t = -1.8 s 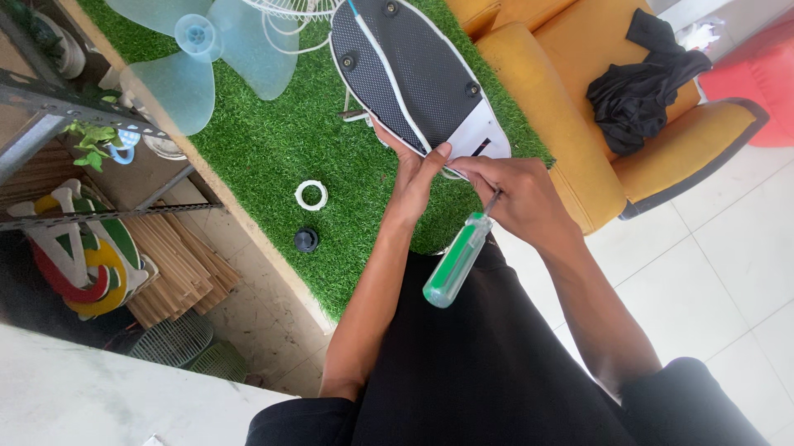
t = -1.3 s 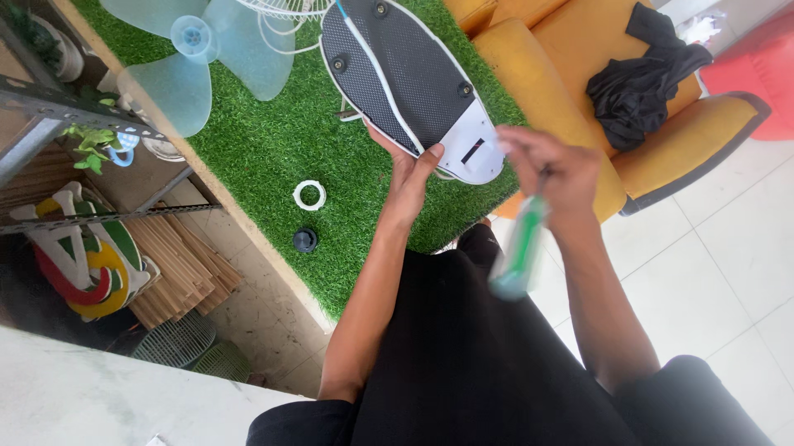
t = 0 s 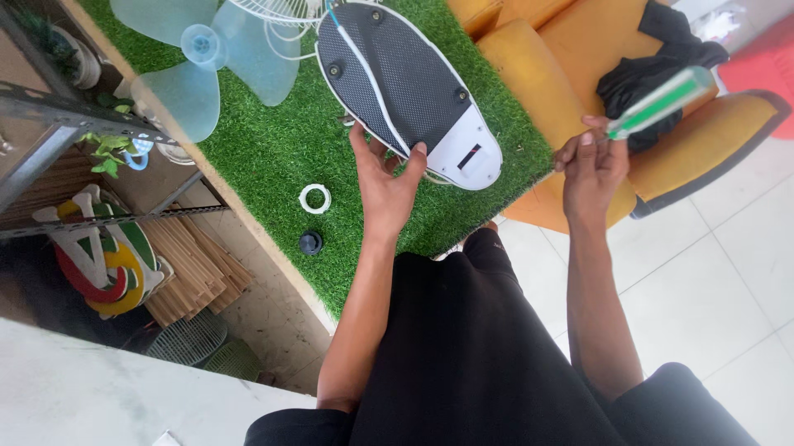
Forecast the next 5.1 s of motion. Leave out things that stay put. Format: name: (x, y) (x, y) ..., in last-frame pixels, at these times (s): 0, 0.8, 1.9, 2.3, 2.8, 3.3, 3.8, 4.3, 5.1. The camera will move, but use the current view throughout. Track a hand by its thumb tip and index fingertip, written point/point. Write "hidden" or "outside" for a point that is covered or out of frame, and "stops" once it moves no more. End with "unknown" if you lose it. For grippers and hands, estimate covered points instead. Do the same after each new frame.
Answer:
green-handled screwdriver: (635, 119) (578, 152) (535, 110) (527, 93) (527, 91) (497, 113) (500, 115) (502, 108) (511, 105)
oval black and white fan base: (403, 92) (400, 109) stops
small black rubber foot with screw: (462, 95) (462, 95) (462, 95) (462, 95) (433, 116) (427, 119) stops
left hand: (418, 149)/(369, 112) (418, 134)/(358, 108) stops
right hand: (587, 133)/(587, 121) (523, 120)/(503, 128) (486, 116)/(483, 131) (469, 129)/(479, 80) (527, 93)/(548, 69) (500, 92)/(540, 83) (525, 116)/(549, 73) (520, 98)/(504, 81) (538, 97)/(512, 71)

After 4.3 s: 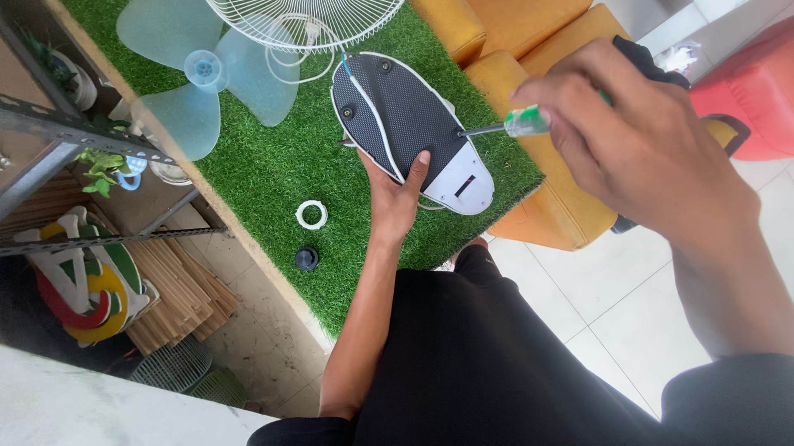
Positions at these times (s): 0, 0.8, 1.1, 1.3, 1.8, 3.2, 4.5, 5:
green-handled screwdriver: (524, 121) (531, 119) (527, 125) (523, 127) (528, 129) (545, 123) (492, 147) (487, 143)
right hand: (539, 113)/(526, 97) (555, 112)/(534, 89) (547, 113)/(562, 72) (557, 152)/(536, 120) (550, 128)/(577, 75) (513, 136)/(540, 108) (460, 153)/(463, 126) (486, 148)/(465, 128)

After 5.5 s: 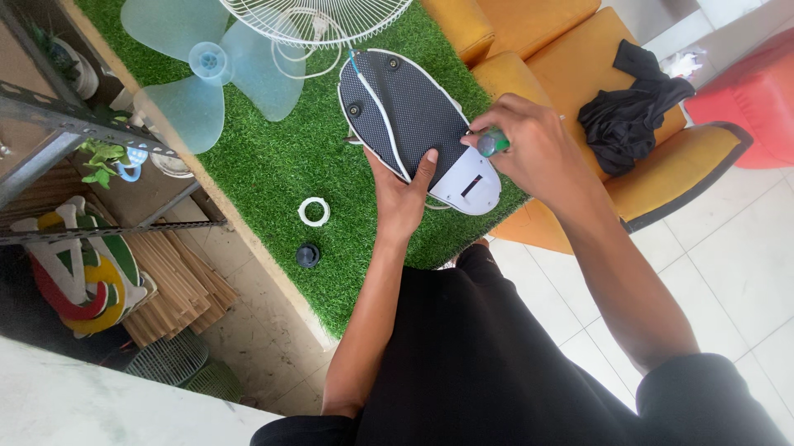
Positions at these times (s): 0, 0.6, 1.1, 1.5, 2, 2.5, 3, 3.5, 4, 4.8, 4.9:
green-handled screwdriver: (494, 141) (496, 152) (503, 142) (501, 149) (501, 137) (501, 143) (494, 144) (497, 148) (496, 148) (521, 131) (541, 125)
left hand: (433, 152)/(380, 121) (435, 152)/(382, 120) (435, 151)/(382, 122) (437, 151)/(384, 121) (435, 152)/(349, 123) (440, 149)/(341, 118) (452, 146)/(341, 120) (442, 149)/(342, 120) (435, 149)/(341, 118) (430, 154)/(339, 120) (430, 154)/(340, 121)
right hand: (473, 149)/(477, 129) (505, 157)/(468, 135) (482, 145)/(469, 127) (480, 145)/(474, 130) (472, 143)/(472, 124) (473, 145)/(472, 124) (487, 154)/(466, 128) (499, 152)/(469, 128) (478, 149)/(463, 126) (479, 142)/(473, 122) (490, 142)/(486, 118)

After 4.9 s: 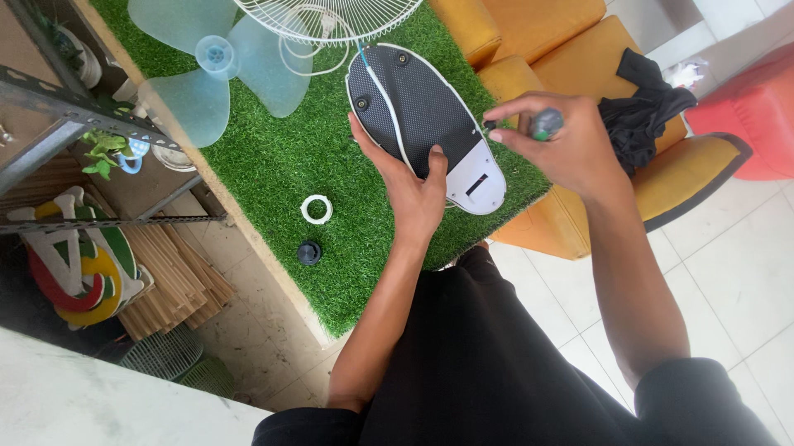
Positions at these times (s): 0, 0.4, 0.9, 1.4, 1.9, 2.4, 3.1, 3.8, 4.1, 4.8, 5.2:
green-handled screwdriver: (546, 124) (565, 143) (528, 170) (539, 175) (633, 161) (550, 227) (491, 206) (466, 196) (479, 179) (466, 178) (455, 170)
small black rubber foot with screw: (490, 125) (519, 136) (512, 170) (515, 167) (515, 167) (515, 167) hidden hidden hidden hidden hidden
left hand: (435, 151)/(347, 116) (435, 155)/(349, 118) (426, 159)/(345, 123) (424, 163)/(345, 123) (437, 175)/(347, 120) (420, 180)/(352, 115) (425, 183)/(355, 116) (429, 180)/(358, 114) (425, 178)/(353, 112) stops
right hand: (495, 140)/(491, 116) (523, 147)/(523, 132) (505, 167)/(509, 161) (522, 166)/(522, 154) (664, 148)/(638, 148) (521, 216)/(536, 209) (454, 188)/(476, 192) (455, 231)/(448, 182) (482, 201)/(504, 161) (476, 206)/(486, 165) (472, 194)/(461, 159)

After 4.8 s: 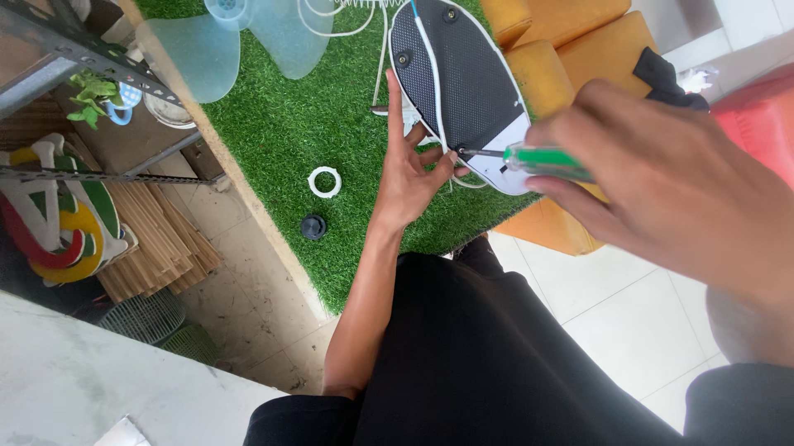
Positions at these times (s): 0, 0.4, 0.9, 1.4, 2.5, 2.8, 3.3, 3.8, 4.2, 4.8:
green-handled screwdriver: (527, 157) (519, 148) (522, 149) (512, 130) (511, 123) (511, 133) (526, 141) (527, 135) (528, 135) (538, 134)
left hand: (449, 155)/(386, 77) (449, 156)/(385, 78) (448, 154)/(385, 75) (446, 146)/(378, 69) (445, 147)/(379, 68) (444, 144)/(377, 68) (462, 154)/(462, 133) stops
right hand: (533, 189)/(553, 145) (532, 175)/(531, 136) (542, 157)/(560, 112) (519, 124)/(528, 78) (522, 95)/(496, 70) (496, 115)/(507, 63) (519, 119)/(544, 65) (522, 164)/(523, 114) (527, 161)/(528, 116) (528, 151)/(541, 97)

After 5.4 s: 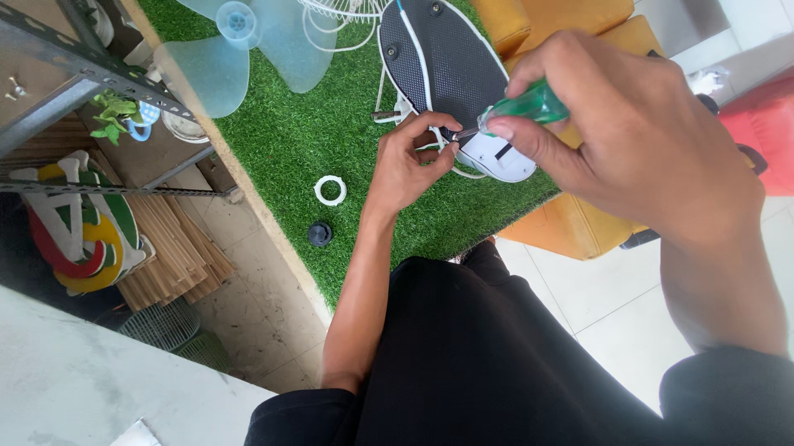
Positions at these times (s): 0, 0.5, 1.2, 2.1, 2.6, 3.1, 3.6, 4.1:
green-handled screwdriver: (511, 110) (513, 104) (487, 140) (479, 141) (483, 138) (480, 144) stops
left hand: (455, 147)/(458, 126) (454, 147)/(457, 128) (455, 158)/(455, 92) stops
right hand: (500, 140)/(520, 90) (522, 117)/(539, 77) (457, 154)/(470, 126) (469, 161)/(457, 128) (462, 154)/(464, 132) (474, 164)/(455, 137) (470, 163)/(460, 130) (478, 166)/(458, 130)

